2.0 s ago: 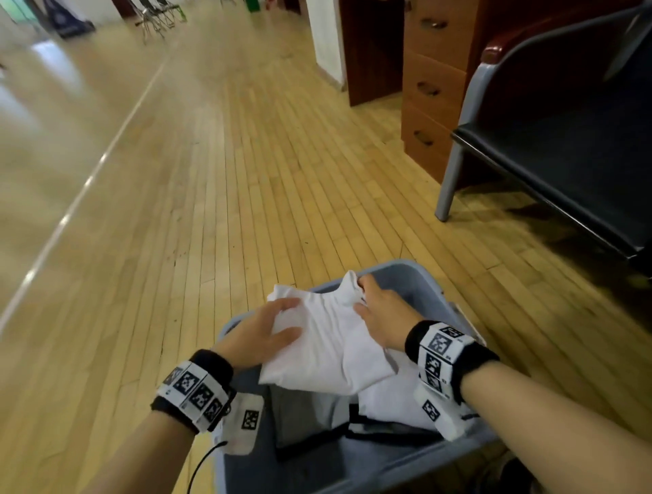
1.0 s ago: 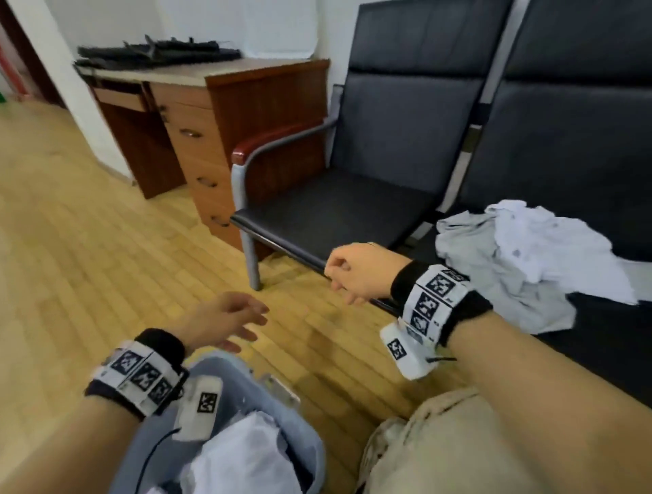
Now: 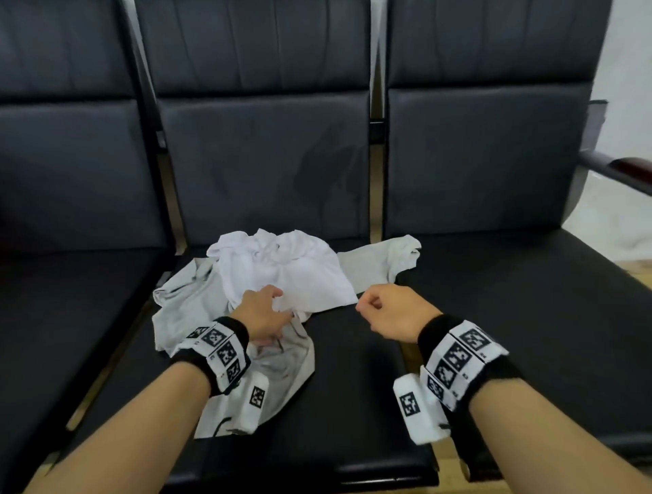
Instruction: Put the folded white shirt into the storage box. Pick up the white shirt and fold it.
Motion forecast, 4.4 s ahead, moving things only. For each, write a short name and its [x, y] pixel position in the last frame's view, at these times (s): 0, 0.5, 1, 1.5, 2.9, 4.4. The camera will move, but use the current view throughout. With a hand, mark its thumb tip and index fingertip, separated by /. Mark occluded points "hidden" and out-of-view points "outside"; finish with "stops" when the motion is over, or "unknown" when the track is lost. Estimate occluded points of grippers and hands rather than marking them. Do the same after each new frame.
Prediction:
white sleeveless shirt: [283, 268] [287, 262] [318, 320] [323, 300] [318, 319] [308, 337]
left hand: [290, 312]/[280, 296] [320, 295]/[318, 299] [314, 279]/[327, 263] [310, 331]/[305, 296] [278, 271]/[227, 213] [245, 247]/[250, 219]
right hand: [367, 307]/[368, 319] [344, 309]/[344, 293] [330, 315]/[336, 311] [336, 238]/[315, 258] [401, 237]/[393, 272] [382, 270]/[386, 227]

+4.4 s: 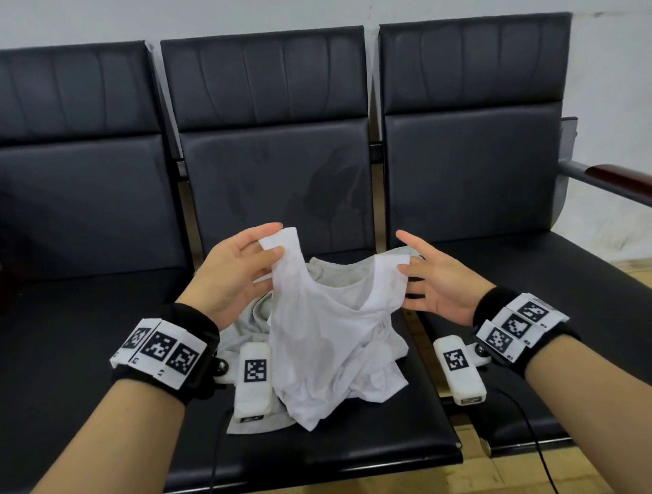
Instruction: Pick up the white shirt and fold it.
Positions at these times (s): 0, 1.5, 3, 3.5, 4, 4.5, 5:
white sleeveless shirt: [331, 336] [332, 342] [339, 334] [342, 316] [334, 275] [412, 168] hidden
left hand: [280, 251]/[282, 228] [284, 258]/[291, 256] [291, 240]/[294, 243] [281, 201]/[283, 206] [187, 41]/[198, 57] unknown
right hand: [396, 267]/[396, 231] [390, 273]/[383, 250] [399, 267]/[391, 263] [423, 208]/[417, 208] [453, 53]/[434, 48] unknown

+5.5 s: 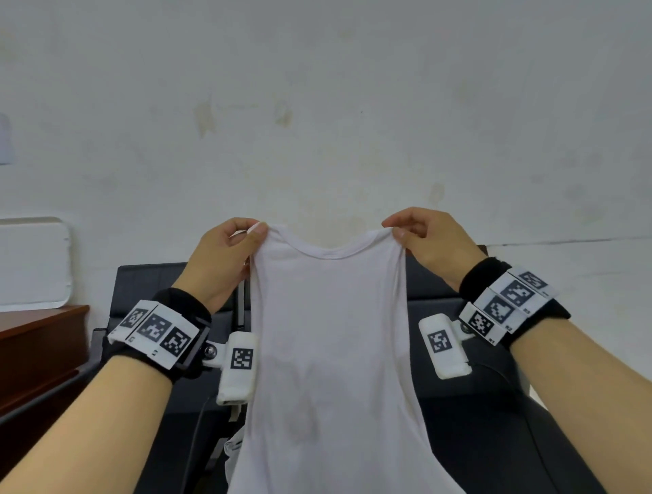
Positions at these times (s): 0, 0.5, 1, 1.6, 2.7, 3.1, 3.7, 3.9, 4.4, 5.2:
white sleeveless shirt: [331, 372] [343, 399] [356, 469] [359, 481] outside [382, 493] outside outside outside outside
left hand: [263, 224]/[268, 229] [279, 274]/[282, 279] [314, 375]/[315, 382] [333, 391]/[334, 396] [362, 395]/[363, 395] [365, 395]/[366, 396] [375, 402]/[377, 400] [374, 401]/[382, 401] [380, 408]/[385, 400] [374, 402]/[381, 395]
right hand: [396, 229]/[383, 225] [399, 273]/[388, 277] [394, 377]/[375, 373] [375, 401]/[364, 398] [390, 412]/[381, 409] [389, 409]/[389, 414] [383, 407]/[383, 407] [383, 408]/[385, 405] [385, 408]/[387, 403] [381, 408]/[380, 404]

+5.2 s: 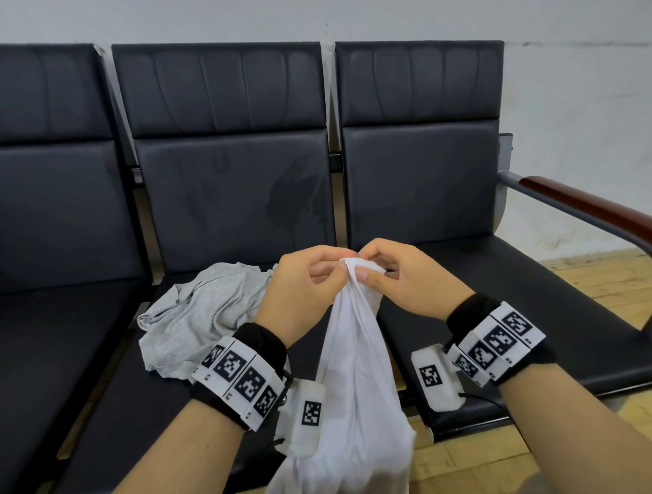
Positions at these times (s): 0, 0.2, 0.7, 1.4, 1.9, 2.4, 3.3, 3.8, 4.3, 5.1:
white sleeveless shirt: [357, 387] [357, 399] [360, 429] [361, 442] [375, 446] [381, 452] [382, 418] [383, 420] [372, 399] [382, 333]
left hand: [346, 265]/[358, 254] [342, 270]/[339, 250] [356, 328]/[328, 317] [353, 327]/[335, 318] [365, 371]/[336, 389] [373, 357]/[339, 388] [322, 448]/[312, 420] [300, 426]/[278, 443] [345, 393]/[350, 392] [321, 259]/[357, 251]
right hand: [355, 271]/[353, 265] [354, 268]/[353, 266] [350, 265]/[353, 265] [345, 259]/[349, 255] [362, 247]/[366, 245] [373, 233]/[379, 233] [508, 168]/[505, 170] [536, 192]/[537, 196] [477, 225]/[472, 229] [414, 262]/[379, 283]

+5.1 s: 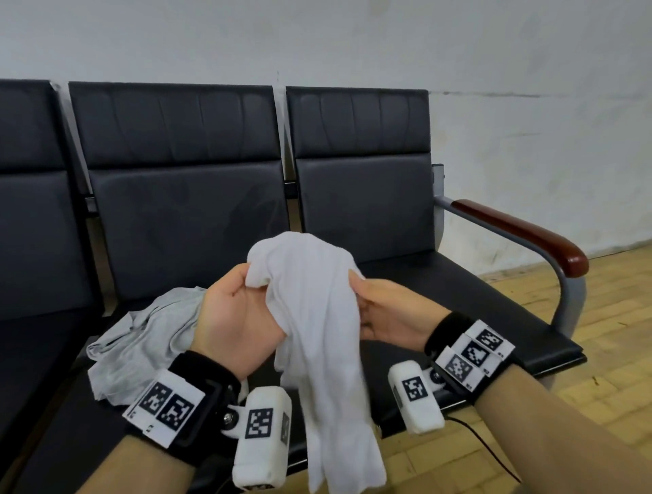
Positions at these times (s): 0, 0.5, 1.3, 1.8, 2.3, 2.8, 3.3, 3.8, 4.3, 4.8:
white sleeveless shirt: [321, 331] [321, 347] [297, 370] [302, 369] [303, 371] [293, 358] [305, 349] [296, 346] [293, 325] [275, 262]
left hand: [265, 269]/[295, 261] [241, 273]/[267, 272] [236, 269]/[255, 288] [226, 266]/[237, 262] [238, 299]/[242, 300] [227, 256]/[239, 269] [241, 281]/[242, 295] [246, 269]/[252, 274] [230, 218]/[239, 218] [199, 202]/[217, 212]
right hand: [346, 270]/[322, 292] [365, 249]/[358, 234] [369, 245]/[351, 258] [365, 263]/[345, 259] [358, 277]/[351, 273] [362, 250]/[358, 264] [348, 234]/[350, 262] [326, 271]/[329, 272] [331, 217]/[317, 219] [321, 185]/[314, 197]

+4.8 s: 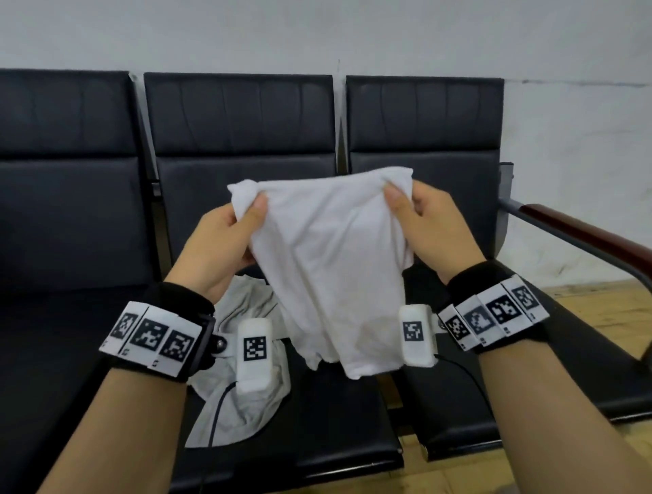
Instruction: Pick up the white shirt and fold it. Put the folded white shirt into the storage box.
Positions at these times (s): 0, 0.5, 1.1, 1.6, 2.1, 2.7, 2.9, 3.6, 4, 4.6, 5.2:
white sleeveless shirt: [331, 265] [329, 399] [335, 433] [339, 401] [303, 309] [16, 387] outside hidden outside outside hidden
left hand: [260, 197]/[275, 208] [278, 340]/[285, 354] [319, 390]/[299, 363] [318, 372]/[325, 368] [254, 309]/[276, 303] outside outside unknown
right hand: [389, 186]/[378, 197] [366, 333]/[365, 349] [369, 396]/[381, 407] [378, 362]/[368, 369] [325, 259]/[304, 266] outside outside unknown

